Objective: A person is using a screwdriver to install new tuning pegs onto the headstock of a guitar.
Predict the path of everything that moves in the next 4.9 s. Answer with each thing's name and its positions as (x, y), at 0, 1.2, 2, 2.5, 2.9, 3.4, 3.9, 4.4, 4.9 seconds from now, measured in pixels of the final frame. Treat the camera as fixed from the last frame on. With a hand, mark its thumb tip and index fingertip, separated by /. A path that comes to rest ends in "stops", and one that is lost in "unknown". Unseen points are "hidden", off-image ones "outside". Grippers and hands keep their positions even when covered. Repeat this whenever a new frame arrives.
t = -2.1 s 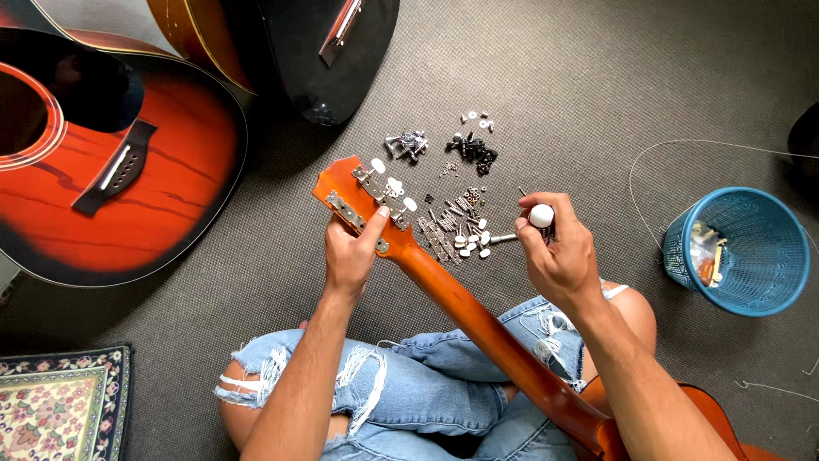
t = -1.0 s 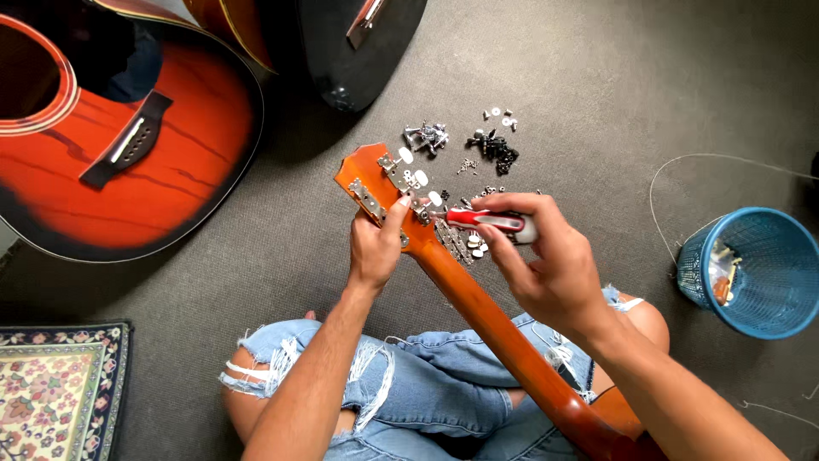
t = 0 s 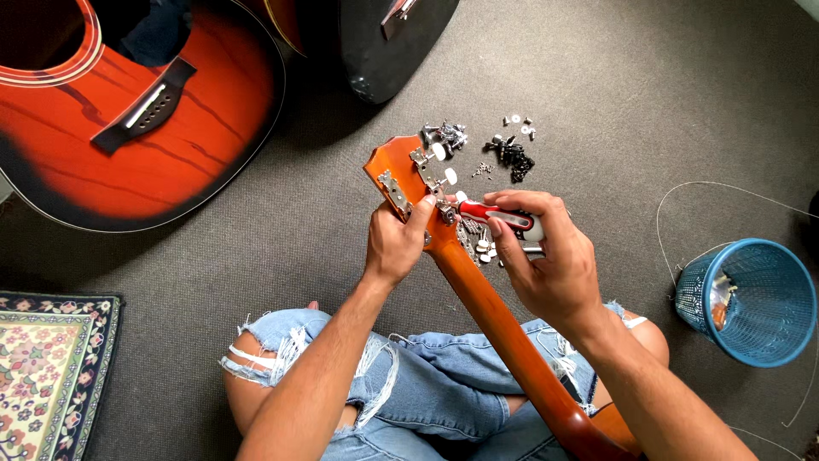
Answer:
orange acoustic guitar: (509, 336) (510, 344) (508, 344) (508, 347) (507, 343) (507, 349) (514, 346) (521, 343) (528, 343)
flag-patterned screwdriver: (494, 215) (480, 207) (474, 210) (483, 208) (473, 209) (483, 215) (569, 220) (540, 251) (542, 251)
left hand: (435, 184)/(430, 218) (429, 207)/(415, 246) (427, 205)/(419, 239) (427, 208)/(421, 242) (426, 204)/(421, 234) (424, 206)/(427, 221) (430, 206)/(426, 236) (455, 205)/(444, 197) (447, 203)/(441, 191)
right hand: (494, 219)/(502, 204) (465, 221)/(482, 205) (464, 229)/(499, 212) (466, 203)/(518, 208) (461, 225)/(495, 217) (455, 216)/(516, 220) (573, 227)/(588, 219) (531, 260)/(547, 238) (536, 262)/(549, 240)

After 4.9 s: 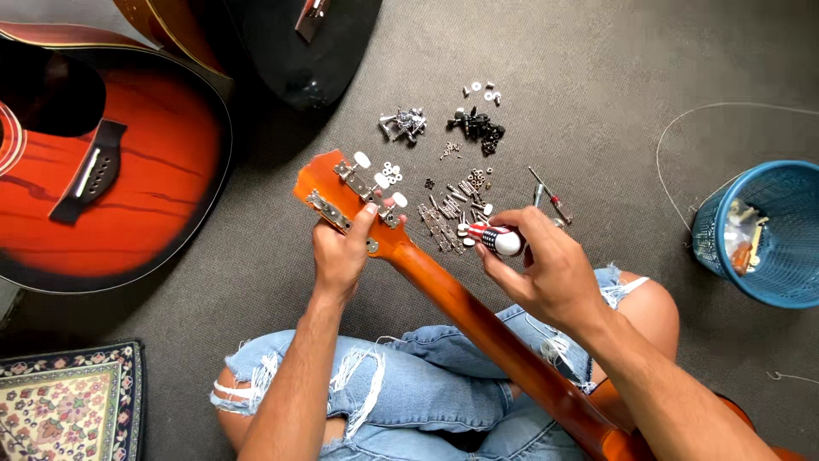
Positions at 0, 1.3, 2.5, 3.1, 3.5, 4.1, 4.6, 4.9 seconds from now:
orange acoustic guitar: (491, 336) (503, 347) (505, 345) (502, 343) stops
flag-patterned screwdriver: (490, 237) (544, 206) (526, 167) (525, 175) stops
left hand: (379, 207)/(378, 193) (376, 199)/(371, 222) (374, 206)/(365, 207) (376, 204)/(364, 205) (380, 205)/(373, 202) stops
right hand: (480, 251)/(489, 226) (536, 217)/(559, 201) (521, 172)/(534, 176) (484, 202)/(477, 198) (498, 194)/(492, 190) (467, 212)/(471, 205) (472, 205)/(473, 199) (472, 203)/(468, 201)

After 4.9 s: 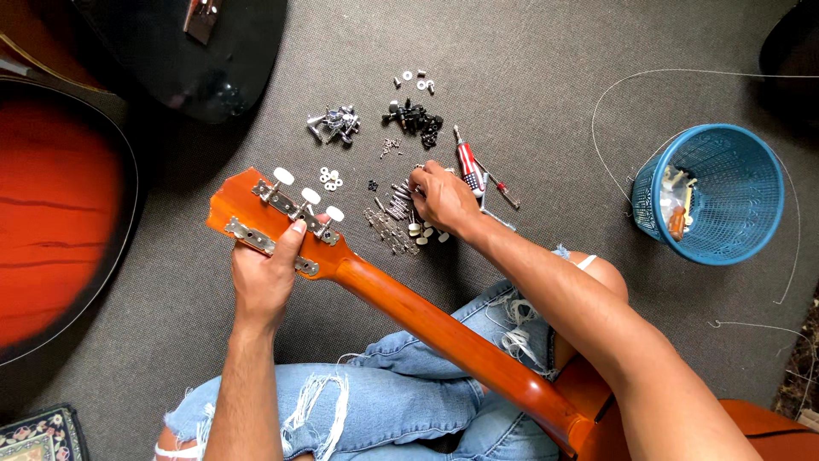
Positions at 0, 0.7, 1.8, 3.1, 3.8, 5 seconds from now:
orange acoustic guitar: (458, 343) (461, 346) (431, 336) (435, 338) (434, 337) (443, 357)
left hand: (308, 222)/(302, 216) (306, 221)/(300, 215) (291, 219)/(294, 231) (287, 224)/(287, 223) (293, 213)/(292, 222) (286, 233)/(287, 206)
right hand: (417, 196)/(413, 194) (419, 200)/(425, 198) (319, 204)/(317, 191) (299, 215)/(299, 201) (308, 206)/(305, 189) (447, 157)/(439, 156)

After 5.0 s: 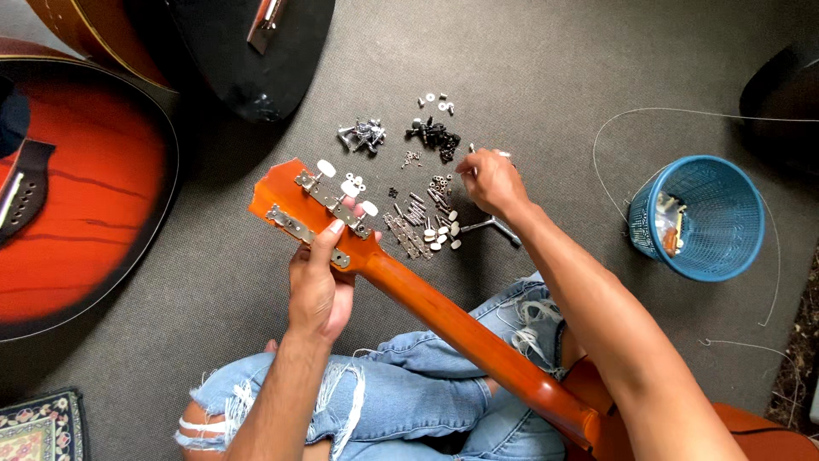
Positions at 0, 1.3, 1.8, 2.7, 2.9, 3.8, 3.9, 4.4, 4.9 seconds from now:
orange acoustic guitar: (473, 342) (457, 336) stops
right hand: (466, 175)/(458, 173) (349, 215)/(348, 206) (338, 217)/(339, 216) stops

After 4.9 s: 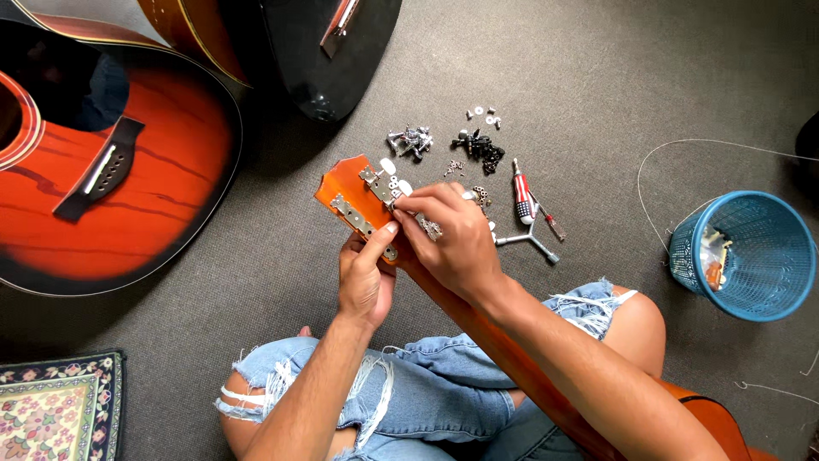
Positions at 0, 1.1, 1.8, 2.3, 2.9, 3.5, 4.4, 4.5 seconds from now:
left hand: (395, 225)/(388, 206) (394, 208)/(385, 204) (394, 208)/(393, 226) (396, 219)/(391, 238) (392, 212)/(385, 222) (389, 212)/(384, 222) (397, 222)/(387, 214) (399, 222)/(388, 212)
right hand: (397, 211)/(395, 208) (423, 223)/(399, 214) (406, 220)/(399, 206) (409, 220)/(392, 211) (406, 212)/(393, 202) (398, 214)/(391, 202) stops

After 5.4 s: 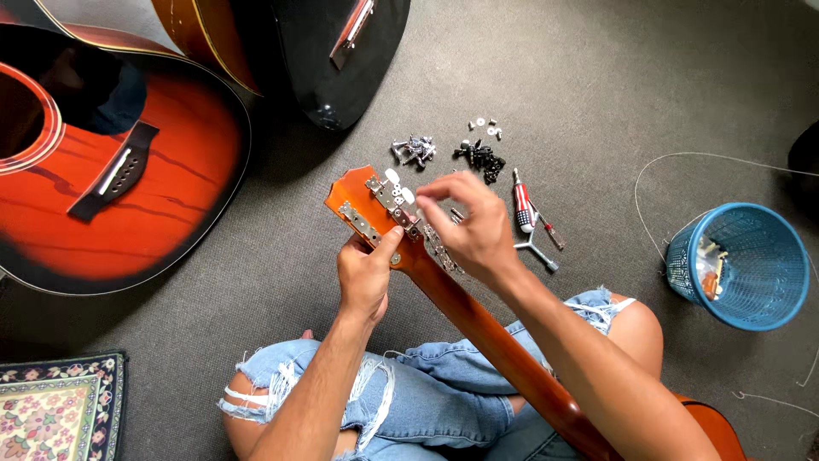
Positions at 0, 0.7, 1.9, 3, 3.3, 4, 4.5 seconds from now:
orange acoustic guitar: (498, 342) (498, 341) (495, 341) (495, 341) (495, 342) (488, 338) (471, 337)
right hand: (420, 202)/(417, 195) (410, 190)/(401, 188) (401, 194)/(398, 193) (403, 214)/(394, 199) (400, 214)/(393, 201) (407, 189)/(406, 198) (405, 200)/(398, 192)

